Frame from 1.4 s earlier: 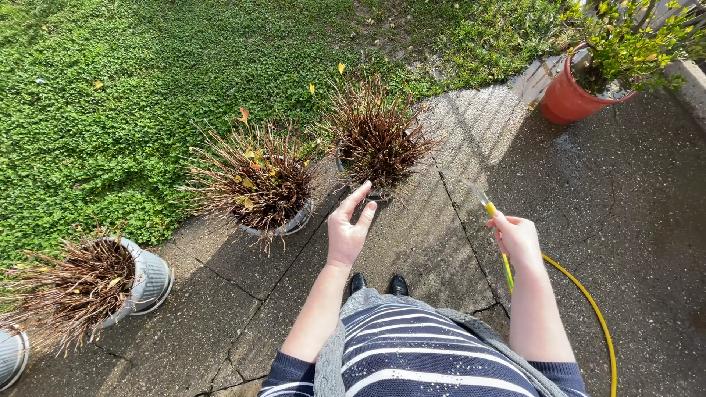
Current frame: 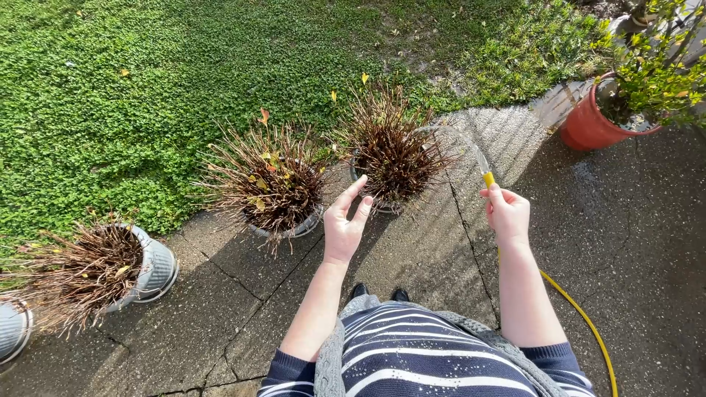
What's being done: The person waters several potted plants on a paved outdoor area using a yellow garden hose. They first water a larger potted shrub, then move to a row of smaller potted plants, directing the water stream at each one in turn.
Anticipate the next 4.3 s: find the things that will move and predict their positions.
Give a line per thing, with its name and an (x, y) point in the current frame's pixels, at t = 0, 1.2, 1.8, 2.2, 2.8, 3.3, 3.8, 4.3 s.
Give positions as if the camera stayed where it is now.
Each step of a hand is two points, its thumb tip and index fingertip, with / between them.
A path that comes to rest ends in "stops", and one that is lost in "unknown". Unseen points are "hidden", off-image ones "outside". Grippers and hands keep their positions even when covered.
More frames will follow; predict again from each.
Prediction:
yellow garden hose: (489, 180) (445, 183) (454, 191) (461, 200) (476, 202) (475, 205) (472, 209) (473, 215)
left hand: (371, 199)/(366, 178) (357, 193)/(352, 172) (358, 198)/(351, 177) (358, 203)/(352, 182) (364, 209)/(359, 187) (369, 216)/(363, 194) (371, 222)/(365, 201) (373, 224)/(367, 203)
right hand: (495, 184)/(483, 193) (451, 186)/(444, 196) (459, 194)/(453, 204) (466, 203)/(459, 214) (482, 206)/(472, 215) (481, 209)/(470, 218) (477, 212)/(467, 221) (479, 218)/(469, 227)

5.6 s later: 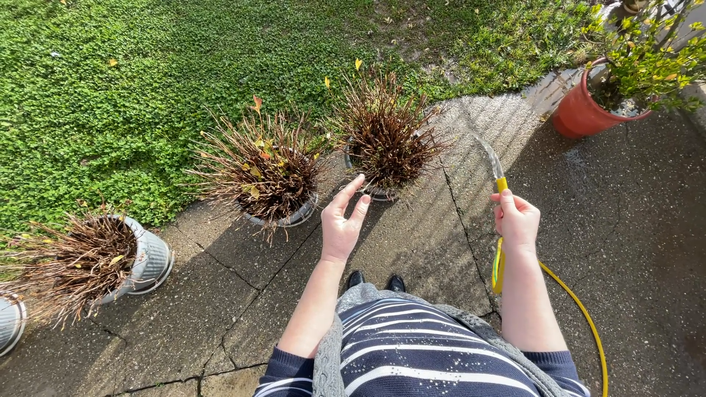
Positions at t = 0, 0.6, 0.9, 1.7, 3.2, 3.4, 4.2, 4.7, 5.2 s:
yellow garden hose: (502, 185) (496, 179) (493, 172) (476, 169) (462, 179) (463, 180) (464, 186) (470, 197) (461, 212)
left hand: (368, 198)/(362, 177) (366, 194)/(361, 174) (361, 190)/(355, 170) (357, 189)/(351, 169) (357, 195)/(350, 174) (358, 196)/(351, 175) (366, 206)/(361, 186) (377, 219)/(374, 200) (374, 226)/(371, 208)
right hand: (507, 188)/(493, 197) (502, 183)/(488, 190) (499, 175)/(485, 184) (483, 173)/(470, 183) (468, 181)/(458, 190) (468, 183)/(458, 192) (466, 192)/(459, 195) (471, 204)/(472, 202) (463, 221)/(464, 217)

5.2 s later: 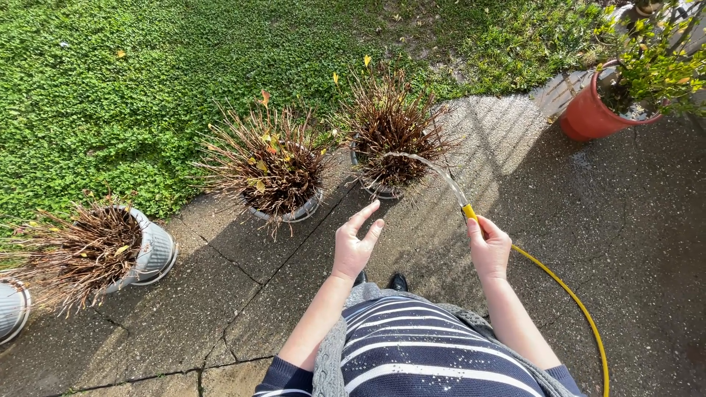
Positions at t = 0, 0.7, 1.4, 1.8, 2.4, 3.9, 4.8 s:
yellow garden hose: (469, 212) (468, 210) (471, 211) (474, 211) (485, 212) (491, 247) (495, 208)
left hand: (383, 223)/(380, 205) (381, 215)/(378, 197) (384, 213)/(381, 193) (384, 213)/(381, 194) (392, 208)/(389, 190) (404, 213)/(402, 194) (398, 207)/(397, 186)
right hand: (471, 220)/(472, 217) (468, 218)/(470, 214) (471, 218)/(474, 214) (474, 219)/(477, 215) (484, 221)/(483, 218) (491, 256)/(492, 254) (493, 216)/(496, 213)

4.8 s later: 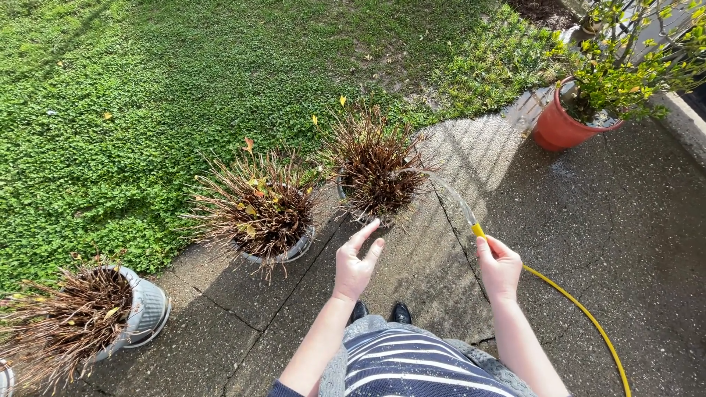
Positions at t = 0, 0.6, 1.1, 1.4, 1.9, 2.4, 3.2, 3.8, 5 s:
yellow garden hose: (478, 230) (449, 229) (437, 237) (441, 240) (447, 242) (457, 229) (463, 219) (475, 223) (483, 225)
left hand: (383, 242)/(379, 222) (366, 241)/(362, 222) (358, 241)/(353, 222) (358, 241)/(353, 223) (358, 242)/(353, 224) (357, 243)/(352, 225) (353, 242)/(349, 224) (355, 243)/(349, 224) (365, 242)/(360, 223)
right hand: (478, 239)/(480, 235) (449, 237)/(451, 234) (437, 247)/(439, 243) (441, 249)/(444, 246) (448, 252)/(450, 249) (456, 237)/(459, 233) (462, 226)/(463, 223) (474, 230)/(476, 227) (481, 231)/(483, 229)

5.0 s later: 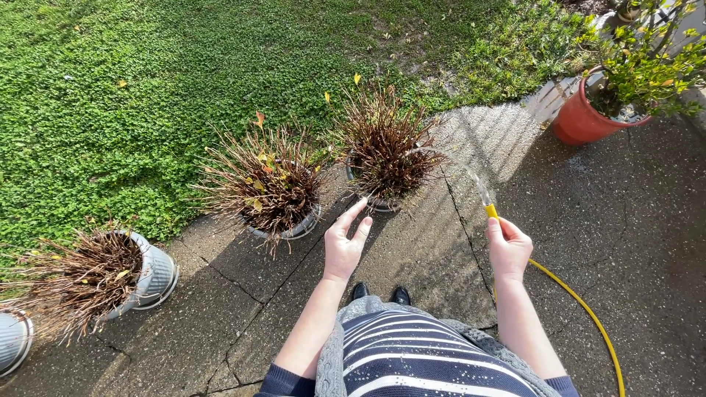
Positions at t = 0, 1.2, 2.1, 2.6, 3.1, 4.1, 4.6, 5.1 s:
yellow garden hose: (492, 212) (486, 222) (491, 203) (472, 202) (469, 210) (456, 222) (458, 212) (469, 203)
left hand: (370, 220)/(366, 201) (370, 218)/(366, 199) (364, 219)/(360, 200) (360, 220)/(355, 200) (361, 221)/(358, 203) (359, 229)/(355, 210) (350, 228)/(345, 208) (347, 223)/(341, 204)
right hand: (490, 218)/(492, 216) (485, 229)/(488, 229) (488, 210)/(491, 208) (471, 210)/(472, 207) (468, 217)/(470, 214) (457, 230)/(459, 228) (459, 220)/(461, 216) (468, 210)/(469, 207)

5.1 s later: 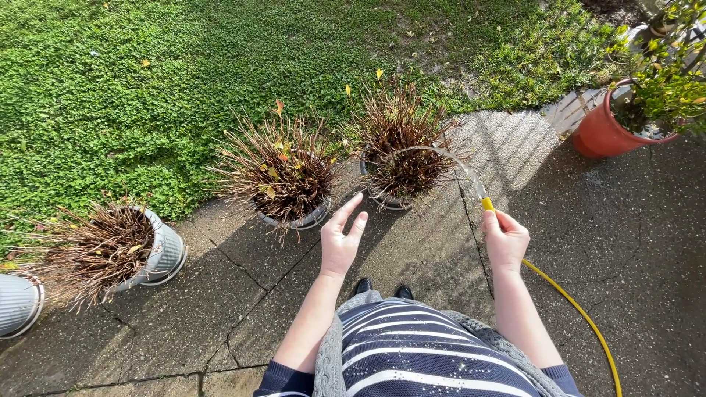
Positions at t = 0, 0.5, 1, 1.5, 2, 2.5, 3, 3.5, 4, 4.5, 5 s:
yellow garden hose: (488, 205) (483, 193) (479, 193) (491, 197) (501, 217) (513, 235) (497, 244) (490, 251) (485, 242) (476, 236) (477, 220)
left hand: (365, 213)/(361, 194) (366, 200)/(363, 181) (366, 185)/(365, 167) (363, 188)/(363, 170) (375, 207)/(374, 188) (386, 222)/(384, 203) (385, 230)/(382, 211) (381, 236)/(377, 217) (376, 239)/(372, 219) (366, 237)/(362, 217) (362, 228)/(358, 208)
right hand: (486, 211)/(487, 209) (480, 200)/(482, 198) (476, 200)/(478, 198) (487, 202)/(489, 201) (496, 223)/(498, 223) (510, 241)/(512, 241) (494, 252)/(498, 251) (491, 258)/(495, 257) (484, 251)/(486, 248) (476, 243)/(478, 241) (477, 228)/(479, 225)

